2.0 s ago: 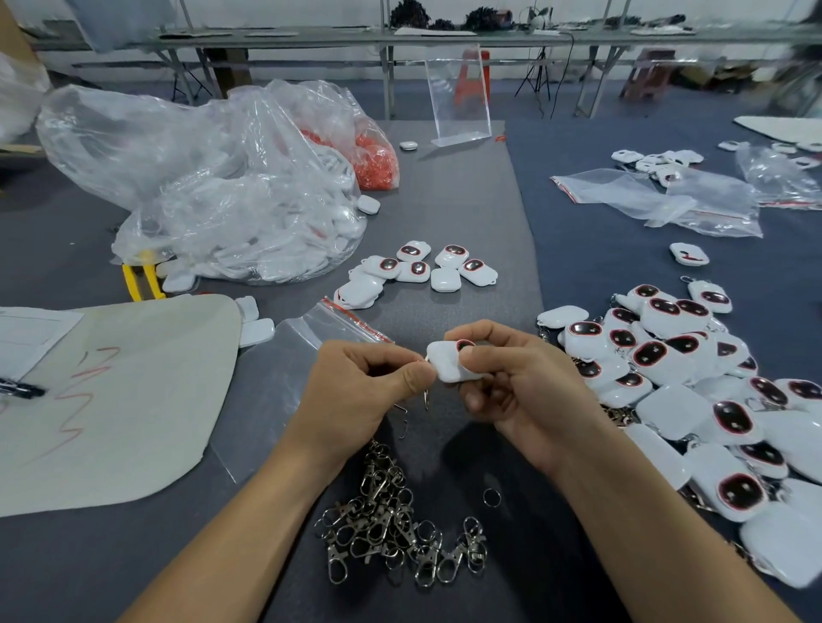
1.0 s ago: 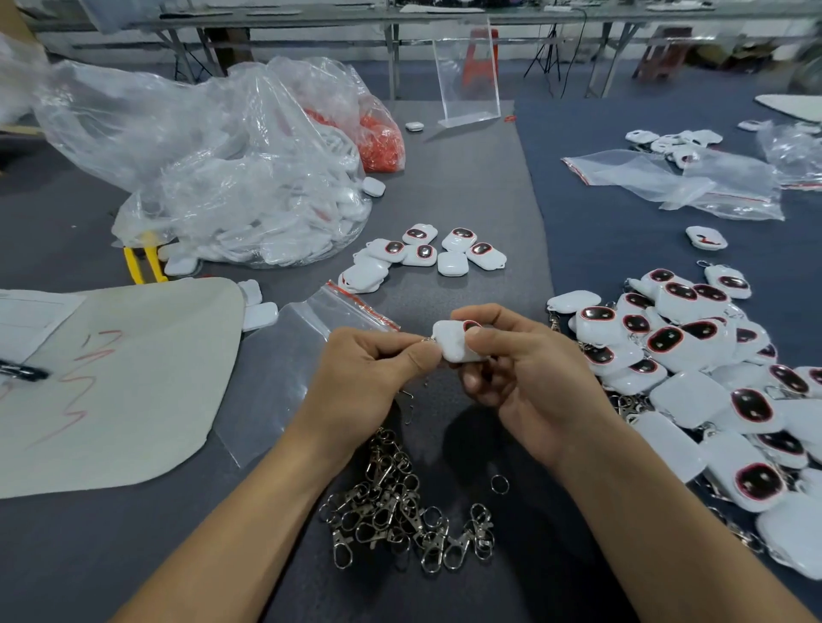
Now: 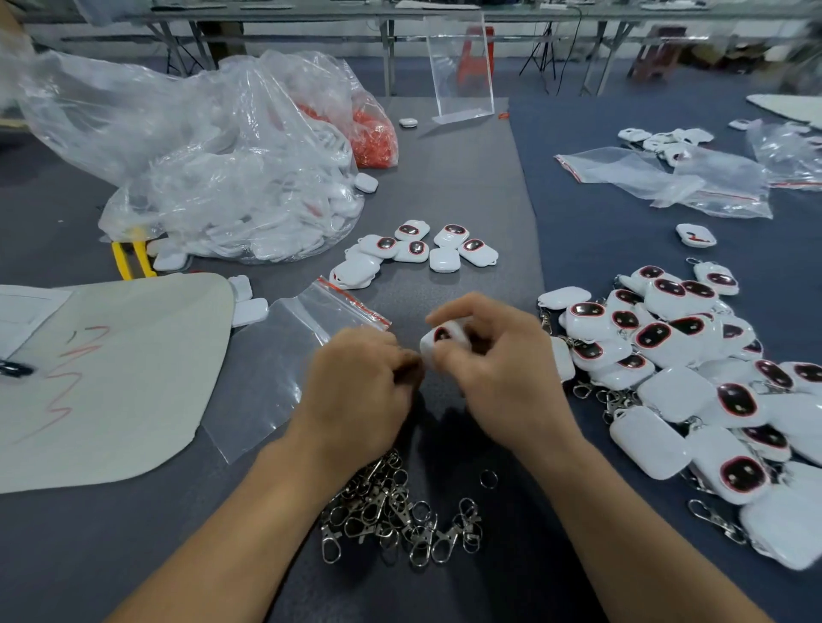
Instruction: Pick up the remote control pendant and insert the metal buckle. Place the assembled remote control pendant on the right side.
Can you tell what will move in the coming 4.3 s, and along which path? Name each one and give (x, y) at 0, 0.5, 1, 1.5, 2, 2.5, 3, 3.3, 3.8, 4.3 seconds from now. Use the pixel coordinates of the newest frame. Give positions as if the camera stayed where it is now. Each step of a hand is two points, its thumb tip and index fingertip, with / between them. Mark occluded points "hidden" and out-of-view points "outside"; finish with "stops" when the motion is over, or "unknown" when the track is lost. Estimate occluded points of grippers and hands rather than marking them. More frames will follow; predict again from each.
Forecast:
white remote control pendant: (444, 342) (450, 335) (448, 332) (539, 305) (594, 285) (594, 285) (594, 285) (594, 285) hidden hidden
white remote control pendant: (365, 182) (365, 182) (365, 182) (365, 182) (365, 182) (365, 182) (365, 182) (365, 182) (365, 182) (370, 208)
clear zip bag with red seal: (288, 360) (288, 360) (288, 360) (288, 360) (288, 360) (288, 360) (288, 360) (233, 368) (265, 345) (265, 345)
white remote control pendant: (411, 230) (411, 230) (411, 230) (411, 230) (411, 230) (411, 230) (360, 220) (387, 273) stops
white remote control pendant: (411, 251) (411, 251) (411, 251) (411, 251) (411, 251) (411, 251) (361, 260) (352, 280) hidden hidden
white remote control pendant: (378, 245) (378, 245) (378, 245) (378, 245) (378, 245) (378, 245) (341, 272) (325, 281) hidden hidden
white remote control pendant: (353, 272) (353, 272) (353, 272) (353, 272) (353, 272) (353, 272) (362, 295) (370, 307) hidden hidden
left hand: (415, 373)/(405, 384) (435, 347)/(446, 342) (435, 356)/(425, 376) (415, 354)/(416, 360) (408, 358)/(402, 359) (406, 353)/(406, 350) (404, 342)/(399, 341) (331, 324)/(313, 335) (395, 268)/(366, 240) (394, 266)/(365, 240)
right hand: (439, 345)/(431, 330) (448, 335)/(434, 318) (453, 326)/(443, 310) (536, 289)/(517, 280) (453, 330)/(443, 259) (416, 238)/(467, 206) (371, 254)/(372, 241) (370, 262)/(372, 228) (370, 201)/(392, 168) (364, 219)/(355, 205)

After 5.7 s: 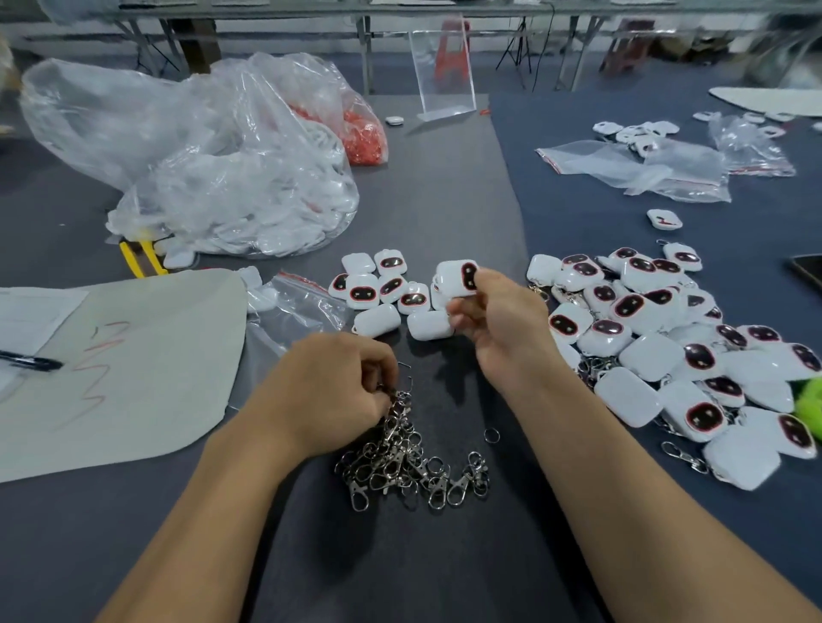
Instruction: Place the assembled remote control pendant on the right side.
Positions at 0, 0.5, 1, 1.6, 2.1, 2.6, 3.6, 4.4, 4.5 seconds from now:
white remote control pendant: (457, 277) (451, 286) (446, 303) (449, 305) (446, 307) (449, 307) (445, 312) (443, 326) (443, 325)
metal swivel clasp: hidden (405, 369) (398, 331) (401, 318) (401, 319) (409, 329) (402, 330) (411, 361) (410, 360)
left hand: (381, 400)/(389, 388) (414, 376)/(416, 359) (393, 325)/(403, 313) (398, 320)/(403, 302) (400, 320)/(405, 302) (409, 339)/(408, 324) (396, 333)/(402, 322) (403, 359)/(414, 351) (407, 356)/(413, 350)
right hand: (472, 279)/(463, 277) (442, 302)/(436, 285) (408, 331)/(416, 315) (405, 320)/(400, 320) (410, 318)/(400, 310) (408, 327)/(404, 324) (407, 328)/(400, 322) (413, 362)/(405, 357) (411, 359)/(402, 353)

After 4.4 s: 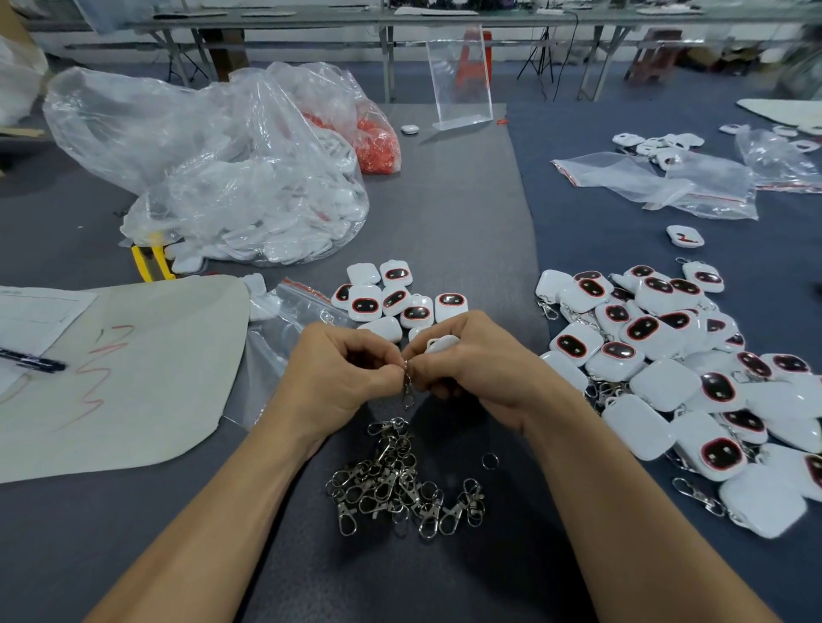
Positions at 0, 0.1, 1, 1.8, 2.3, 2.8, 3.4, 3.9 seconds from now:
white remote control pendant: (442, 344) (442, 343) (453, 342) (466, 347) (471, 339) (468, 342) (455, 349) (455, 357)
metal swivel clasp: (407, 379) (407, 378) (398, 374) (421, 358) (419, 359) (424, 368) (406, 370) (414, 365)
left hand: (399, 377)/(410, 369) (403, 374)/(410, 368) (386, 363)/(400, 355) (413, 362)/(423, 342) (410, 360)/(419, 347) (420, 369)/(427, 356) (392, 352)/(404, 341) (400, 363)/(406, 362)
right hand: (411, 379)/(401, 375) (408, 376)/(399, 370) (445, 360)/(428, 335) (424, 363)/(423, 359) (419, 358)/(424, 357) (424, 368)/(421, 365) (438, 382)/(416, 336) (453, 368)/(420, 361)

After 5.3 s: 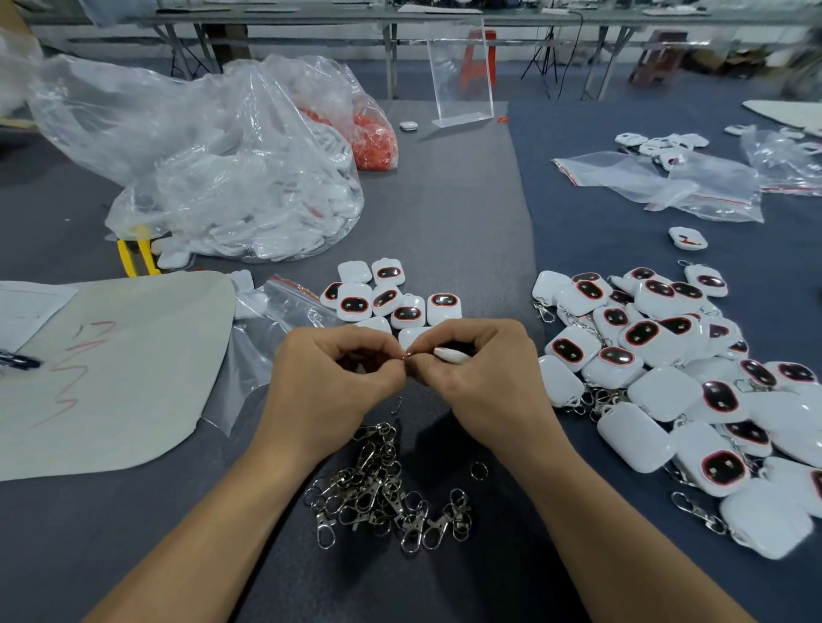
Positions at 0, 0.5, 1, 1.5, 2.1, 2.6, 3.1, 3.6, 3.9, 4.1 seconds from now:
white remote control pendant: (452, 355) (455, 354) (454, 353) (446, 353) (432, 353) (436, 352) (431, 367) (428, 367) (437, 362) (437, 361)
metal swivel clasp: (406, 358) (410, 362) (406, 365) (382, 348) (406, 378) (410, 378) (407, 386) (401, 376) (406, 362) (407, 363)
left hand: (401, 363)/(413, 350) (406, 362)/(413, 353) (401, 367)/(408, 353) (365, 350)/(368, 343) (404, 388)/(410, 384) (404, 391)/(414, 385) (403, 388)/(414, 379) (396, 379)/(398, 380) (404, 368)/(410, 351) (411, 365)/(414, 348)
right hand: (407, 359)/(406, 357) (414, 357)/(410, 356) (402, 361)/(400, 355) (435, 378)/(410, 321) (420, 359)/(434, 335) (431, 346)/(426, 336) (427, 353)/(425, 355) (427, 356)/(423, 365) (437, 355)/(425, 358) (437, 359)/(422, 363)

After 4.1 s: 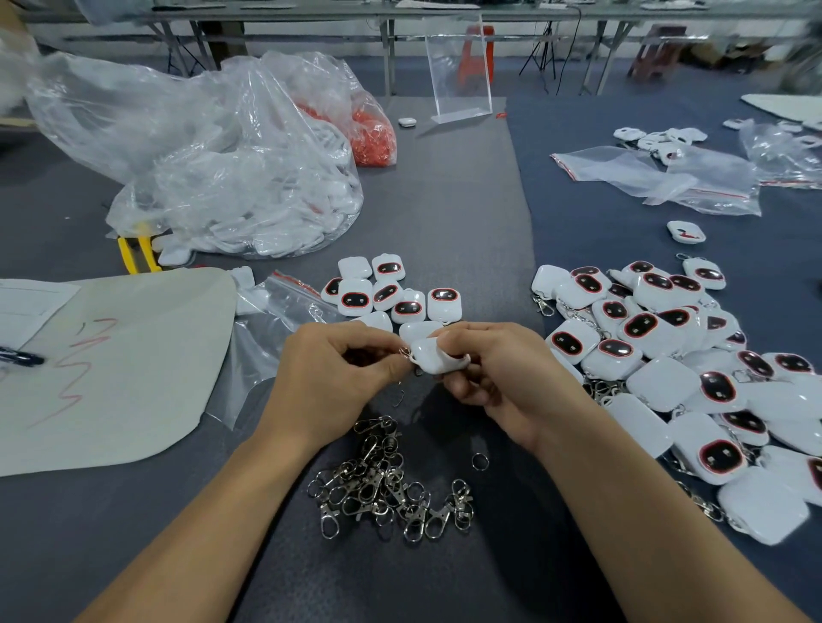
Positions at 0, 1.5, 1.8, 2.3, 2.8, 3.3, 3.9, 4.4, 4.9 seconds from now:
white remote control pendant: (438, 355) (435, 340) (432, 342) (437, 332) (431, 337) (427, 339) (432, 338) (490, 335) (551, 333)
metal swivel clasp: (408, 356) (408, 349) (402, 358) (408, 344) (405, 352) (406, 353) (407, 353) (442, 355) hidden
left hand: (412, 359)/(416, 341) (417, 344)/(415, 335) (395, 358)/(407, 362) (415, 343)/(420, 335) (406, 350)/(413, 354) (404, 357)/(400, 373) (401, 353)/(399, 366) (397, 350)/(393, 348) (384, 413)/(384, 390)
right hand: (438, 353)/(423, 357) (434, 333)/(416, 332) (433, 334)/(425, 327) (439, 329)/(427, 322) (444, 327)/(431, 327) (428, 331)/(419, 329) (434, 333)/(425, 329) (494, 325)/(479, 320) (445, 356)/(412, 312)

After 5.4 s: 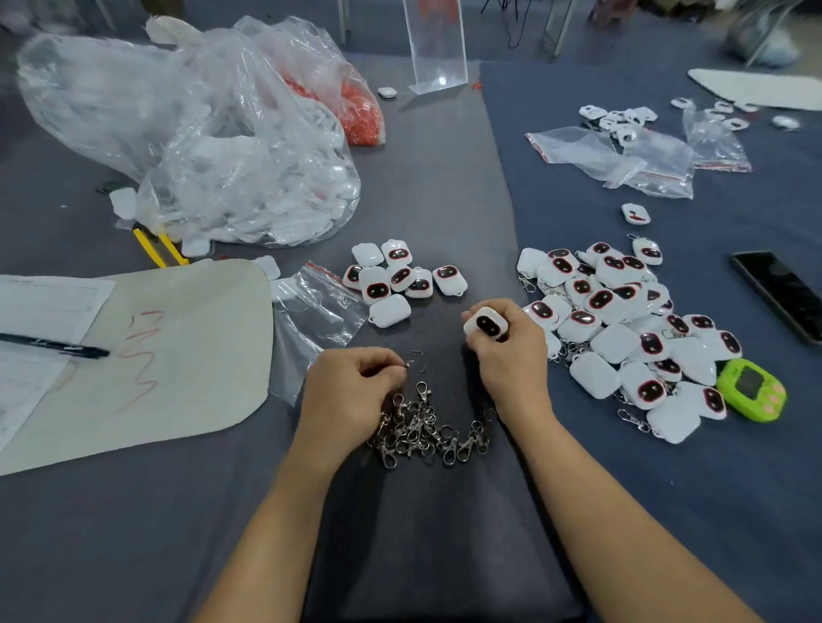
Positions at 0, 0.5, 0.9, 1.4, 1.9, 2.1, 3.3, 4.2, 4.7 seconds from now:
white remote control pendant: (485, 324) (467, 335) (450, 352) (456, 357) (474, 331) (477, 334) (484, 306) stops
metal swivel clasp: hidden hidden hidden hidden (443, 354) (450, 345) (439, 303) (444, 310) (445, 318)
left hand: (402, 371)/(410, 370) (383, 367)/(396, 350) (405, 352)/(408, 344) (393, 352)/(410, 341) (389, 355)/(407, 344) (395, 347)/(411, 338) (434, 306)/(441, 298) (437, 309)/(447, 305) (443, 325)/(447, 320)
right hand: (471, 334)/(467, 319) (449, 345)/(438, 342) (415, 359)/(408, 347) (413, 381)/(413, 367) (440, 334)/(439, 338) (441, 354)/(436, 342) (441, 303)/(440, 299) (442, 305)/(444, 303) (443, 311)/(441, 311)

